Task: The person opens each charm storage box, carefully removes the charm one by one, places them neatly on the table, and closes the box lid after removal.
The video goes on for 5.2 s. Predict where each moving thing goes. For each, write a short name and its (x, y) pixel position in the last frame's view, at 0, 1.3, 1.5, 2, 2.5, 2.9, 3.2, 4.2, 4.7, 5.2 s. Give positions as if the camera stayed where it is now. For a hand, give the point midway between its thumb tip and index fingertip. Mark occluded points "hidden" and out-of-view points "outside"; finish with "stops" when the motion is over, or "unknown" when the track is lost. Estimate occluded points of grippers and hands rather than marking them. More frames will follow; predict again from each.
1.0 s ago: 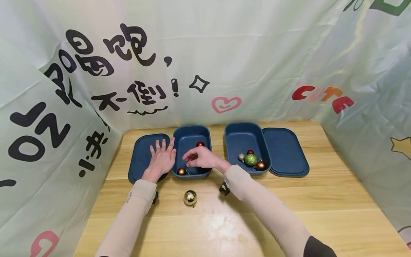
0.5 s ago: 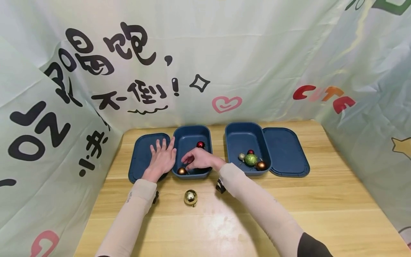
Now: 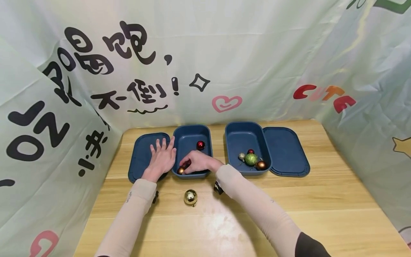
copper ball ornament: (182, 171) (188, 158) (192, 158) (200, 166) (206, 176) (208, 185) (210, 188) (212, 193) stops
right hand: (184, 171) (189, 161) (195, 162) (202, 168) (208, 182) (211, 188) (212, 192) (214, 197) stops

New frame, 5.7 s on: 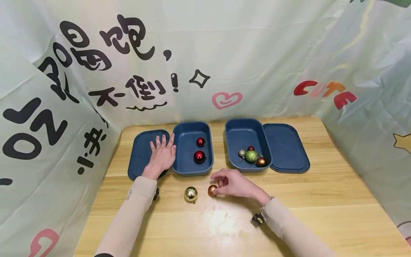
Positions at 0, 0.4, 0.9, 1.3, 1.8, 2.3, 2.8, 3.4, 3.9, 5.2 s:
large red ball ornament: (199, 156) (199, 156) (199, 156) (199, 156) (198, 155) (193, 155) (187, 156) (185, 156) (191, 154) (218, 168)
right hand: (216, 187) (214, 172) (207, 162) (201, 156) (200, 155) (197, 155) (190, 157) (189, 157) (195, 156) (222, 170)

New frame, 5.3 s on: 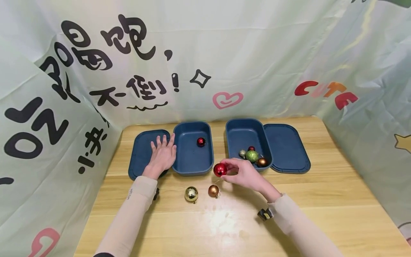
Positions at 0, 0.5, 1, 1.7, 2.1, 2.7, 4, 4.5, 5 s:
large red ball ornament: (220, 170) (225, 179) (228, 183) (231, 186) (232, 186) (231, 185) (232, 186) (225, 192) (225, 193)
right hand: (224, 172) (229, 181) (232, 185) (236, 187) (236, 188) (235, 187) (238, 188) (236, 192) (228, 197)

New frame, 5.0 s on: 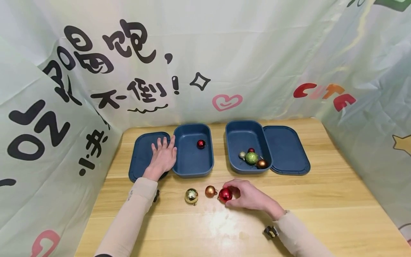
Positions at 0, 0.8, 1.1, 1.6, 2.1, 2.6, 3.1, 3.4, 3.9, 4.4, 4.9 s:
large red ball ornament: (225, 195) (235, 190) (235, 189) (231, 188) stops
small red ball ornament: (201, 144) (201, 144) (201, 144) (201, 144) (201, 144) (201, 144) (201, 144) (199, 143) (197, 144) (193, 150) (189, 151)
right hand: (228, 198) (239, 193) (238, 192) (235, 188) (230, 164) (212, 142) (201, 141) (199, 142) (198, 145) (195, 150) (191, 153)

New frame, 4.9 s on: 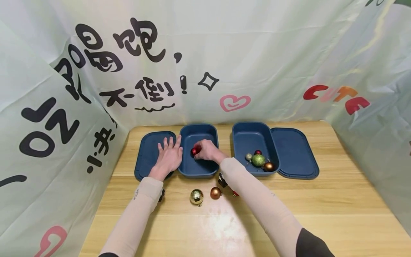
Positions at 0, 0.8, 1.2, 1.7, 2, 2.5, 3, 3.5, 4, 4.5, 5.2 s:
small red ball ornament: (195, 151) (194, 149) (201, 150) (216, 155) (225, 160) (241, 169) (254, 176) (258, 184) (259, 187) (259, 188) (259, 190)
right hand: (197, 153) (196, 152) (202, 153) (217, 158) (227, 163) (242, 172) (255, 180) (261, 187) (263, 189) (262, 191) (262, 192)

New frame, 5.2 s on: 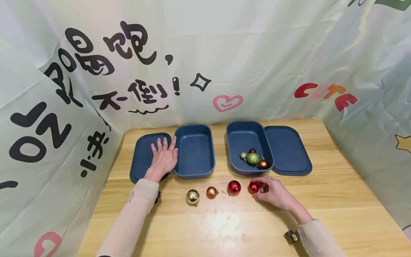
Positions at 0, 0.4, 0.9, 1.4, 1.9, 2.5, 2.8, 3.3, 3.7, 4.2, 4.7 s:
right hand: (257, 190) (256, 190) (256, 190) (257, 190) (258, 191) (261, 190) (267, 172) (259, 155) (252, 152) (248, 154) (244, 156)

